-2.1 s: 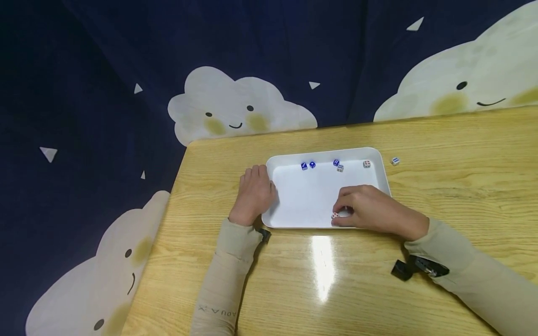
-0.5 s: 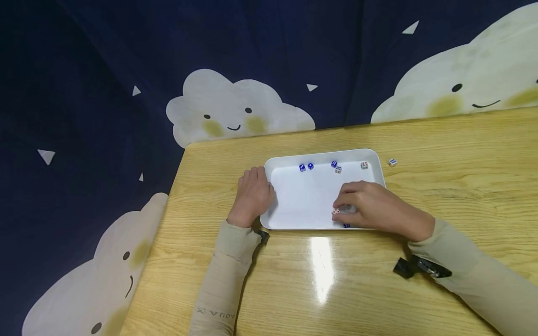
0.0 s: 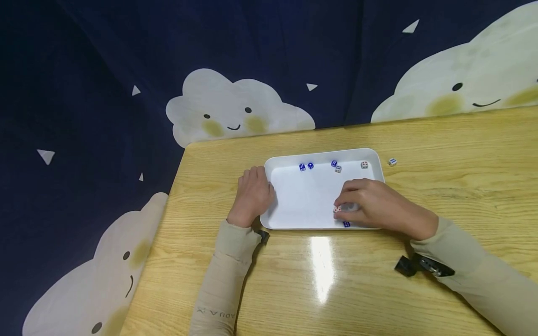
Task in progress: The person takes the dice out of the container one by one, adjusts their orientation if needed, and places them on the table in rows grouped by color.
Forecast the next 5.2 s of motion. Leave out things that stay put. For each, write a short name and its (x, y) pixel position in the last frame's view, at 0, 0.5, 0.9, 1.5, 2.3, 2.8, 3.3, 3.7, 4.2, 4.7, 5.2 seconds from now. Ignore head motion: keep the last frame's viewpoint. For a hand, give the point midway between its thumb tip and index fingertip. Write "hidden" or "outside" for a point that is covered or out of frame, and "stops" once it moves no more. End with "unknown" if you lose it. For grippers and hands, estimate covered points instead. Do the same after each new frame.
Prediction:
white die with red and blue pips: (337, 209) (339, 207) (342, 204) (346, 197) (355, 188) (359, 185) (364, 180) (370, 175) (376, 170) (382, 167) (389, 163)
right hand: (337, 214) (340, 211) (344, 208) (349, 203) (358, 193) (361, 191) (367, 185) (373, 179) (379, 174) (385, 170) (391, 168)

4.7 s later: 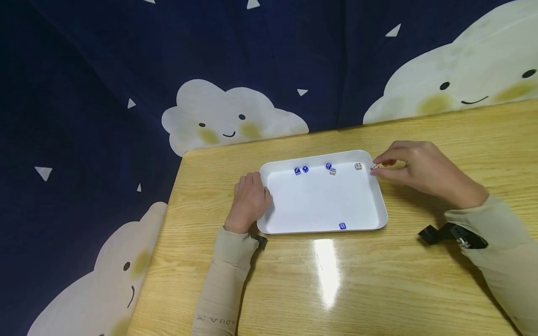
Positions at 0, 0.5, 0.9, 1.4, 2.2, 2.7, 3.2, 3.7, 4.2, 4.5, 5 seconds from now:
white die with red and blue pips: (374, 167) (381, 164) (385, 161) (391, 159) stops
right hand: (376, 171) (383, 168) (387, 165) (393, 162) (397, 163) (398, 164) (397, 164) (396, 163) (394, 162) stops

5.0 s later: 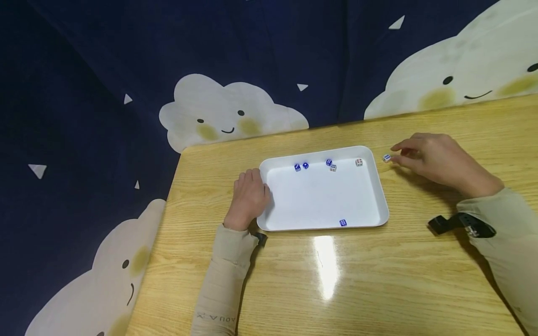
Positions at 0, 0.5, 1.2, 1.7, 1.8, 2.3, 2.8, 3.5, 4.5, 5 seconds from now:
right hand: (394, 155) (392, 155) (386, 156) (383, 157) (383, 157) (378, 160) (372, 163) (362, 159) (360, 164) (364, 164)

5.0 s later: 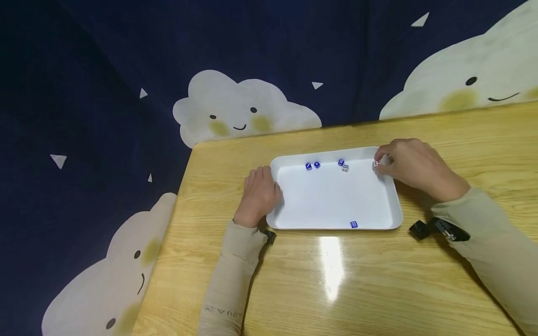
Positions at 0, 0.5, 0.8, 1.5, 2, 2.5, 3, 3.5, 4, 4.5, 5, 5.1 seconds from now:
white die with red and blue pips: (376, 165) (380, 161) (383, 159) (389, 153) (400, 153) (408, 152) (417, 149) (425, 150) (427, 156) (426, 160) stops
right hand: (378, 165) (382, 164) (384, 162) (391, 154) (403, 153) (410, 152) (418, 150) (427, 150) (429, 156) stops

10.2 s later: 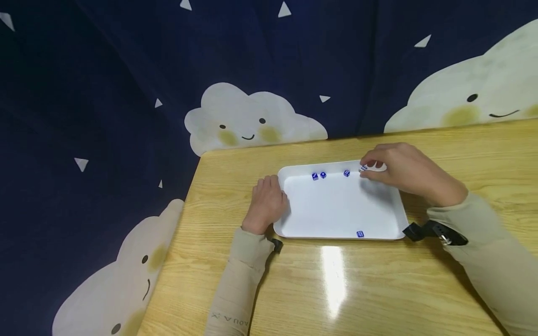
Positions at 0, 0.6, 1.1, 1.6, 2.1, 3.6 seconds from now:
white die with red and blue pips: (363, 169) (391, 171) (401, 171) (413, 166) (423, 165) (441, 169)
right hand: (364, 173) (392, 173) (401, 173) (412, 170) (422, 166) (441, 170)

